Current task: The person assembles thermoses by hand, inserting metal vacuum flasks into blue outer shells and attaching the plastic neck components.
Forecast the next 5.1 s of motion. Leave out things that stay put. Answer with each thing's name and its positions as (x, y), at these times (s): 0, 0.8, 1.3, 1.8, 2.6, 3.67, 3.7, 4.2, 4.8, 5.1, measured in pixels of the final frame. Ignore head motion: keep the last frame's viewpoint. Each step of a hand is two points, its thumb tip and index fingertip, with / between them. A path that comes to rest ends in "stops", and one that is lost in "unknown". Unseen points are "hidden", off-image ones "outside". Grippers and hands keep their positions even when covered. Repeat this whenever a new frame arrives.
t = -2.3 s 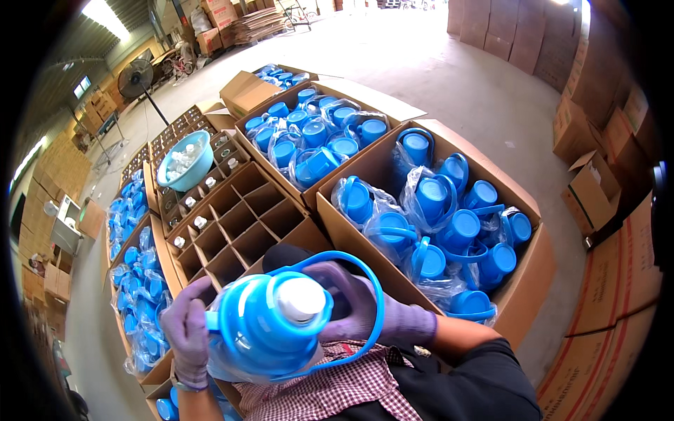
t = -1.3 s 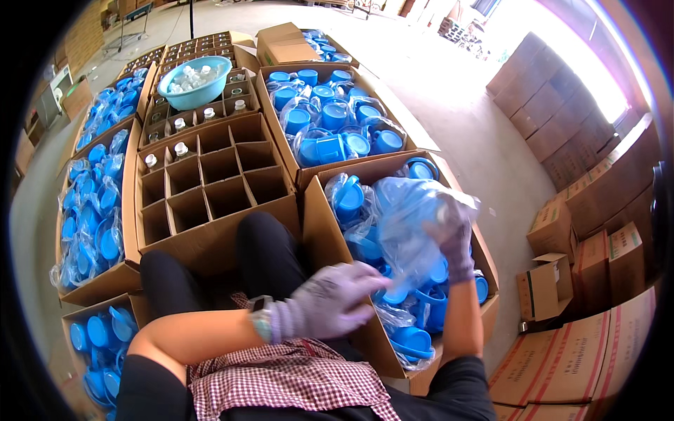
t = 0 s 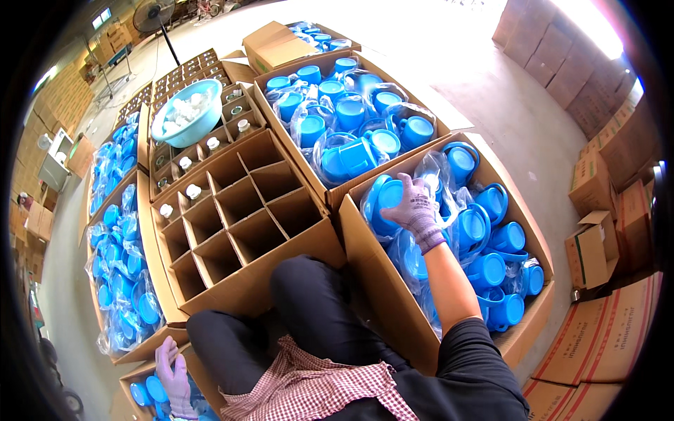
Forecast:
blue thermos body with silver flask in clear plastic bag: (432, 195) (432, 195) (432, 195) (427, 197) (436, 198) hidden hidden outside (259, 414) outside
blue plastic thermos neck collar: hidden hidden hidden hidden hidden outside (174, 420) (240, 300) (312, 284) (280, 329)
blue thermos cup lid: (392, 197) (425, 185) (390, 206) (391, 212) stops
left hand: (178, 357)/(169, 338) (178, 359)/(169, 339) (176, 353)/(169, 335) (173, 360)/(164, 342) (182, 363)/(171, 346) outside/(144, 350) outside/(157, 338) (242, 351)/(244, 305) (271, 385)/(266, 343) (277, 389)/(262, 355)
right hand: (388, 213)/(401, 176) (431, 179)/(450, 168) (386, 222)/(399, 202) (414, 212)/(431, 208) (431, 190)/(431, 180) outside outside (279, 342)/(259, 265) (329, 277)/(294, 281) (228, 281)/(217, 308)

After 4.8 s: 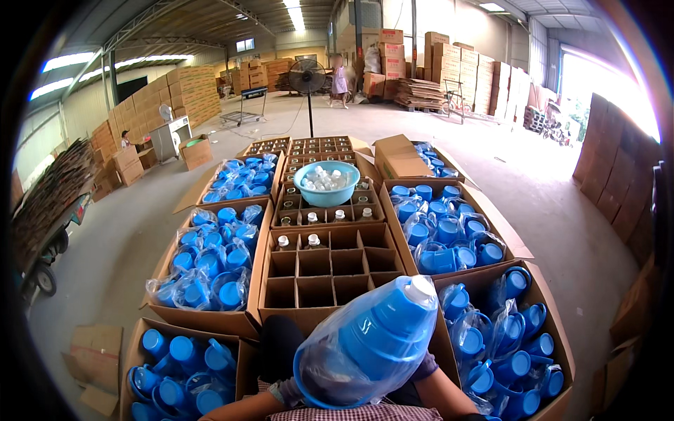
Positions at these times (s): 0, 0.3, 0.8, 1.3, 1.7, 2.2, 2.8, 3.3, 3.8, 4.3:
blue thermos body with silver flask in clear plastic bag: (353, 356) (345, 362) (337, 370) (338, 364) (341, 360) (342, 361) (340, 358) (341, 365) (339, 371) (339, 374)
blue plastic thermos neck collar: (405, 308) (373, 329) (357, 330) (363, 312) (371, 305) (376, 317) (363, 309) (383, 335) (387, 345) (379, 351)
left hand: (334, 374)/(343, 348) (328, 387)/(329, 360) (320, 329)/(336, 273) (345, 313)/(367, 286) (345, 269)/(370, 278) (363, 292)/(363, 303) (352, 282)/(361, 296) (352, 294)/(349, 308) (359, 304)/(350, 317) (350, 306)/(345, 319)
right hand: (418, 306)/(395, 304) (372, 277)/(359, 287) (344, 331)/(333, 317) (435, 295)/(427, 289) (358, 302)/(376, 271) (367, 322)/(378, 289) (384, 320)/(356, 275) (394, 343)/(380, 296) (386, 355)/(411, 301) (417, 356)/(367, 327)

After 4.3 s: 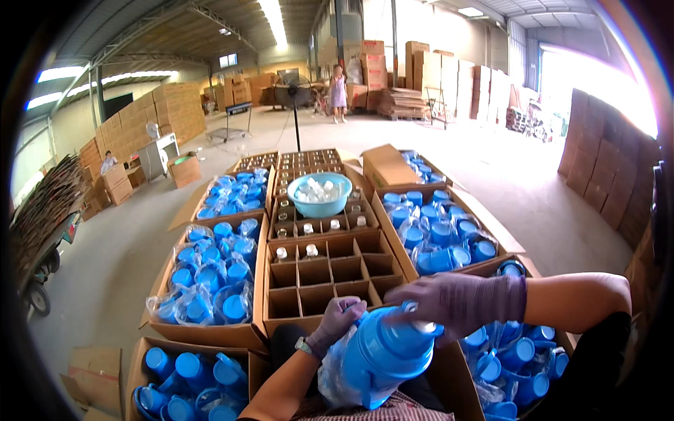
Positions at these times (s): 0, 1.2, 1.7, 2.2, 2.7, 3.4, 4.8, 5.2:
blue thermos body with silver flask in clear plastic bag: (358, 370) (361, 364) (364, 367) (366, 372) (366, 365) (386, 375) (380, 387) (380, 387)
blue plastic thermos neck collar: (398, 340) (407, 340) (417, 342) (416, 341) (424, 326) (399, 218) (250, 347) (237, 336)
white sealing ring: hidden hidden hidden hidden hidden hidden (265, 351) (267, 335)
left hand: (362, 304)/(358, 317) (363, 309)/(362, 320) (366, 311)/(364, 320) (360, 308)/(357, 319) (363, 306)/(360, 318) (384, 342)/(380, 342) (230, 369)/(242, 343) (237, 372)/(215, 342)
right hand: (433, 341)/(386, 317) (426, 361)/(414, 302) (441, 357)/(412, 316) (441, 344)/(403, 322) (437, 347)/(433, 284) (405, 225)/(420, 213) (289, 365)/(272, 353) (272, 357)/(267, 346)

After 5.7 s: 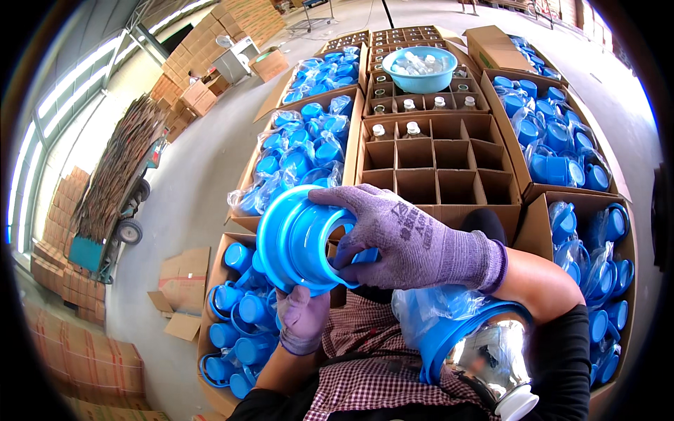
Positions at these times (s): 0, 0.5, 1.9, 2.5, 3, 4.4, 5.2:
blue plastic thermos neck collar: (311, 240) (289, 233) (298, 233) (311, 236) (322, 252) (338, 253) (354, 271)
white sealing ring: (345, 247) (321, 226) (323, 231) (330, 241) hidden (356, 260) (364, 280)
left hand: (302, 289)/(289, 247) (276, 278)/(267, 245) (285, 280)/(275, 242) (282, 283)/(301, 250) (317, 296)/(321, 250) (314, 286)/(315, 261) (313, 290)/(326, 258)
right hand: (351, 271)/(339, 261) (353, 247)/(351, 239) (343, 264)/(349, 250) (344, 280)/(346, 265) (360, 286)/(346, 272) (383, 276)/(374, 268) (398, 293)/(383, 288)

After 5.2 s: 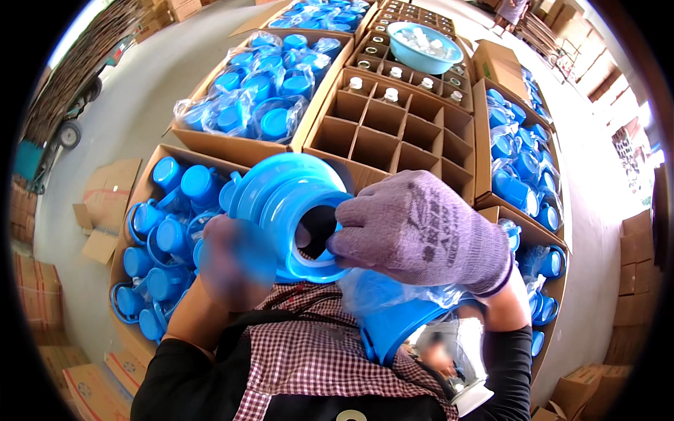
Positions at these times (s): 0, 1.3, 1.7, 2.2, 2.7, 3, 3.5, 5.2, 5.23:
blue thermos body with silver flask in clear plastic bag: (411, 321) (411, 321) (411, 321) (411, 321) (411, 321) (411, 321) (418, 283) (425, 268) (425, 269)
blue plastic thermos neck collar: (297, 218) (288, 224) (284, 190) (292, 195) (333, 186) (492, 124) (468, 128) (392, 175) (392, 175)
white sealing ring: (319, 232) (311, 235) (304, 197) (329, 209) (365, 171) hidden hidden hidden hidden
left hand: (247, 229)/(268, 195) (229, 221)/(278, 185) (215, 214)/(262, 157) (241, 240)/(275, 166) (268, 195)/(276, 156) (347, 351)/(380, 233) (478, 262)/(475, 240) (476, 248)/(464, 236) (475, 247)/(463, 237)
right hand: (356, 256)/(340, 247) (348, 256)/(325, 243) (347, 269)/(316, 192) (357, 242)/(338, 216) (383, 235)/(388, 180) (540, 171)/(520, 115) (502, 152)/(490, 122) (401, 181)/(407, 172) (401, 181)/(407, 172)

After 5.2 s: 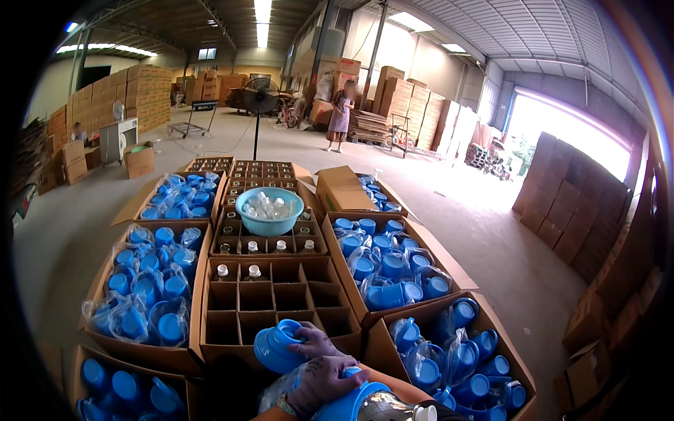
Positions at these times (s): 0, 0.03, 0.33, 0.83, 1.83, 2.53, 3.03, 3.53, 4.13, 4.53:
blue thermos body with silver flask in clear plastic bag: (342, 402) (342, 402) (345, 402) (344, 400) (343, 400) (347, 399) (346, 395) (333, 390) (342, 388) (345, 392)

